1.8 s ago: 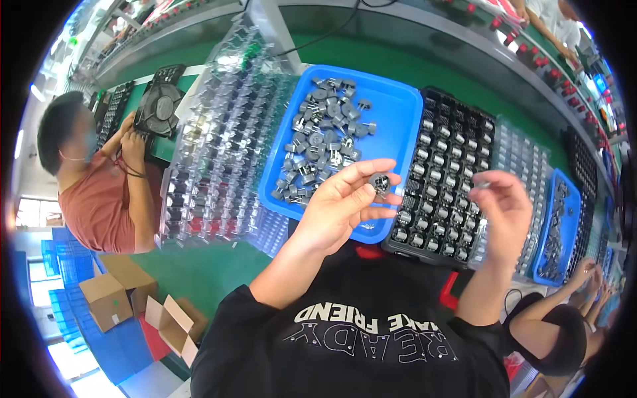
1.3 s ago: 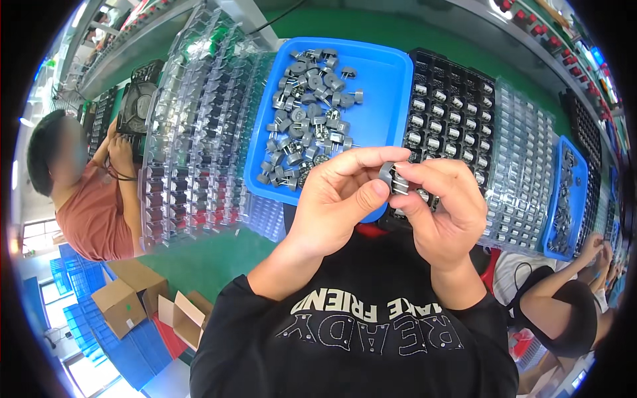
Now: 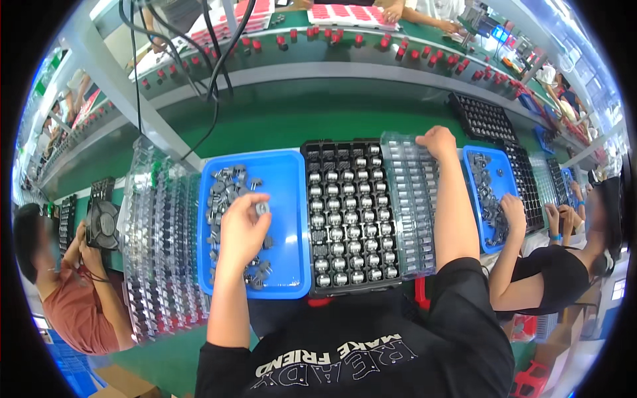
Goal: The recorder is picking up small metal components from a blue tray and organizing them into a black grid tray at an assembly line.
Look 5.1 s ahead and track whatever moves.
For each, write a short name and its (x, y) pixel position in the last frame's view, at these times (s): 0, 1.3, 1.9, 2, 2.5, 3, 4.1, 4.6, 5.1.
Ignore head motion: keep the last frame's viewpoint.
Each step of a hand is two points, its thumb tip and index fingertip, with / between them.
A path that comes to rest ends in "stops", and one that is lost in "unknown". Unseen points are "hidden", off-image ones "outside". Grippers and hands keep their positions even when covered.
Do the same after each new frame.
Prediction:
grey pronged cap: (262, 208) (278, 266) (298, 259) (317, 214) hidden hidden hidden hidden hidden
small silver cylinder: hidden (287, 264) (301, 258) (321, 213) hidden hidden hidden hidden hidden
grey pronged cap: hidden hidden hidden hidden hidden (246, 220) (285, 267) (289, 272) (304, 253)
small silver cylinder: hidden hidden hidden hidden hidden hidden (318, 260) (298, 272) (308, 252)
left hand: (262, 219)/(262, 201) (272, 278)/(276, 246) (299, 272)/(291, 247) (287, 251)/(280, 228) (258, 217)/(255, 204) (251, 228)/(243, 212) (277, 275)/(283, 248) (289, 281)/(287, 254) (298, 267)/(289, 244)
right hand: (416, 138)/(429, 136) (289, 273)/(286, 253) (311, 257)/(315, 252) (332, 208)/(334, 207) (347, 158)/(345, 154) (423, 166)/(432, 164) (322, 265)/(319, 248) (298, 282)/(298, 266) (318, 254)/(321, 247)

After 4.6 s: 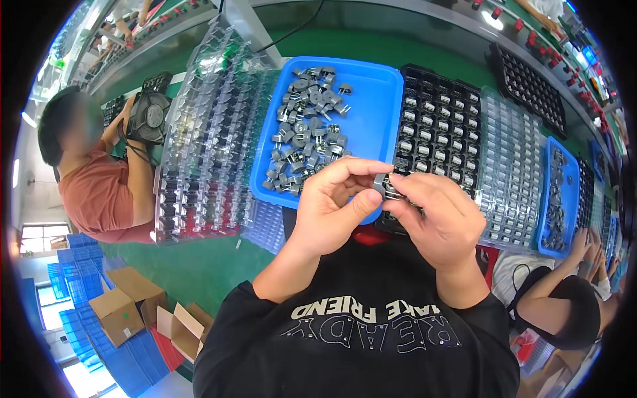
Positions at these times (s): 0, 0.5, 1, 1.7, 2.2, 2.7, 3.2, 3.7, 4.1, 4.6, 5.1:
grey pronged cap: (383, 185) (391, 173) hidden hidden hidden hidden hidden hidden hidden hidden hidden
small silver cylinder: (394, 187) (396, 174) hidden hidden hidden hidden hidden hidden hidden hidden hidden
grey pronged cap: hidden hidden hidden (358, 135) (375, 133) (400, 172) (395, 183) (407, 122) hidden hidden hidden
small silver cylinder: hidden hidden hidden hidden (521, 140) (413, 177) (405, 186) (412, 123) hidden hidden hidden
left hand: (379, 196)/(385, 164) (379, 188)/(378, 159) (339, 126)/(340, 112) (353, 130)/(359, 129) (376, 142)/(375, 122) (399, 187)/(399, 149) (395, 201)/(393, 168) (366, 161)/(359, 129) (336, 146)/(332, 129) (330, 133)/(336, 128) (318, 140)/(318, 125)
right hand: (387, 201)/(400, 179) (406, 179)/(411, 173) (429, 94)/(428, 88) (516, 146)/(519, 146) (517, 143)/(519, 138) (409, 185)/(418, 167) (395, 200)/(411, 175) (421, 129)/(424, 125) (414, 96)/(412, 87) (513, 156)/(520, 157) (515, 159)/(517, 153)

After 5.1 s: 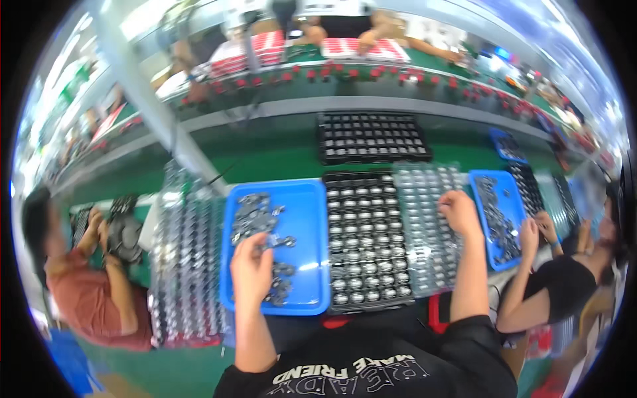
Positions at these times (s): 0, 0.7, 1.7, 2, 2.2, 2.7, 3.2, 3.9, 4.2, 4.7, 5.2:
grey pronged cap: (266, 244) (310, 272) (317, 273) (342, 222) (378, 174) hidden hidden hidden hidden hidden hidden
small silver cylinder: hidden (319, 273) (321, 272) (345, 222) hidden hidden hidden hidden hidden hidden hidden
left hand: (268, 252)/(266, 239) (296, 279)/(314, 257) (318, 282)/(315, 262) (317, 253)/(307, 232) (289, 219)/(282, 200) (282, 218)/(280, 209) (290, 232)/(291, 221) (283, 238)/(288, 227) (285, 244)/(286, 235) (285, 236)/(286, 232) (300, 262)/(302, 255)
right hand: (445, 207)/(445, 201) (317, 284)/(321, 264) (324, 282)/(332, 270) (356, 219)/(361, 218) (384, 174)/(383, 171) (433, 198)/(440, 189) (447, 210)/(451, 207) (444, 211)/(452, 209) (446, 210)/(451, 209) (448, 210)/(448, 205) (431, 221)/(428, 219)

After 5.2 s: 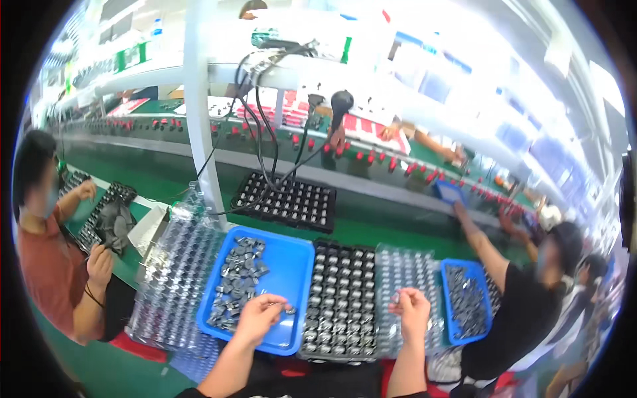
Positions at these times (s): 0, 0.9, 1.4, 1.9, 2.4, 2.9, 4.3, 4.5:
grey pronged cap: (278, 305) (307, 314) (309, 318) (315, 319) hidden hidden hidden hidden
small silver cylinder: (396, 298) (315, 315) (316, 319) (319, 317) hidden hidden hidden hidden
grey pronged cap: hidden hidden hidden hidden hidden (265, 279) (316, 313) (314, 315)
left hand: (282, 307)/(285, 301) (305, 322)/(311, 301) (307, 327)/(313, 305) (314, 328)/(315, 308) (273, 299)/(271, 286) (265, 284)/(267, 275) (312, 319)/(314, 300) (311, 322)/(315, 301)
right hand: (402, 293)/(399, 291) (309, 325)/(317, 308) (313, 326)/(317, 312) (321, 324)/(327, 318) (353, 247)/(353, 242) (416, 313)/(423, 303) (324, 326)/(332, 311) (314, 328)/(324, 312)

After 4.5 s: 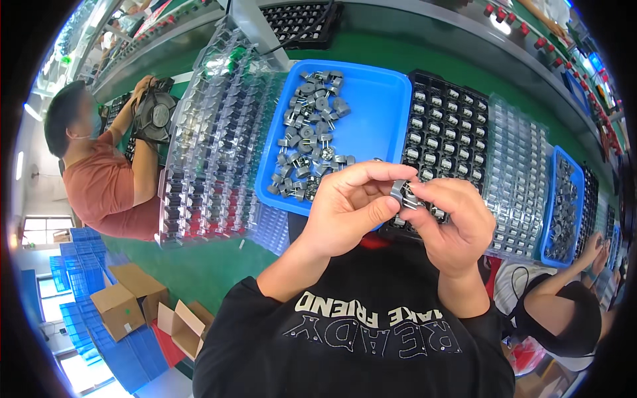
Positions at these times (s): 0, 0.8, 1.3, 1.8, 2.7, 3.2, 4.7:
grey pronged cap: (376, 161) (376, 161) (376, 161) (362, 153) (390, 185) (400, 200) hidden
small silver cylinder: hidden hidden hidden hidden (509, 223) (410, 205) hidden
left hand: (396, 204)/(406, 169) (398, 203)/(401, 172) (378, 179)/(381, 158) (365, 160)/(367, 143) (385, 195)/(395, 167) (395, 203)/(404, 180) (307, 157)/(315, 144)
right hand: (399, 214)/(418, 189) (405, 202)/(416, 193) (441, 92)/(443, 88) (495, 237)/(506, 228) (507, 229)/(508, 221) (405, 218)/(417, 198) (498, 234)/(509, 230)

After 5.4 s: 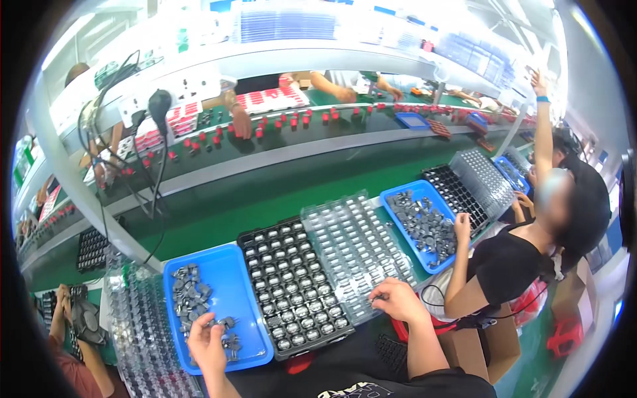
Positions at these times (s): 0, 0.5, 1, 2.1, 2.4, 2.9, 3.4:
grey pronged cap: (213, 323) (256, 311) (259, 320) hidden hidden hidden hidden
small silver cylinder: hidden (290, 302) (266, 320) hidden hidden hidden hidden
grey pronged cap: hidden hidden hidden (223, 314) (228, 315) (234, 320) (242, 323)
left hand: (219, 326)/(212, 315) (253, 318)/(254, 298) (258, 330)/(257, 307) (230, 320)/(221, 309) (234, 321)/(227, 304) (223, 324)/(231, 302) (233, 327)/(236, 311)
right hand: (375, 303)/(373, 296) (297, 306)/(294, 294) (265, 332)/(264, 315) (340, 286)/(340, 273) (366, 247)/(375, 239) (376, 235)/(376, 233) (335, 258)/(332, 249)

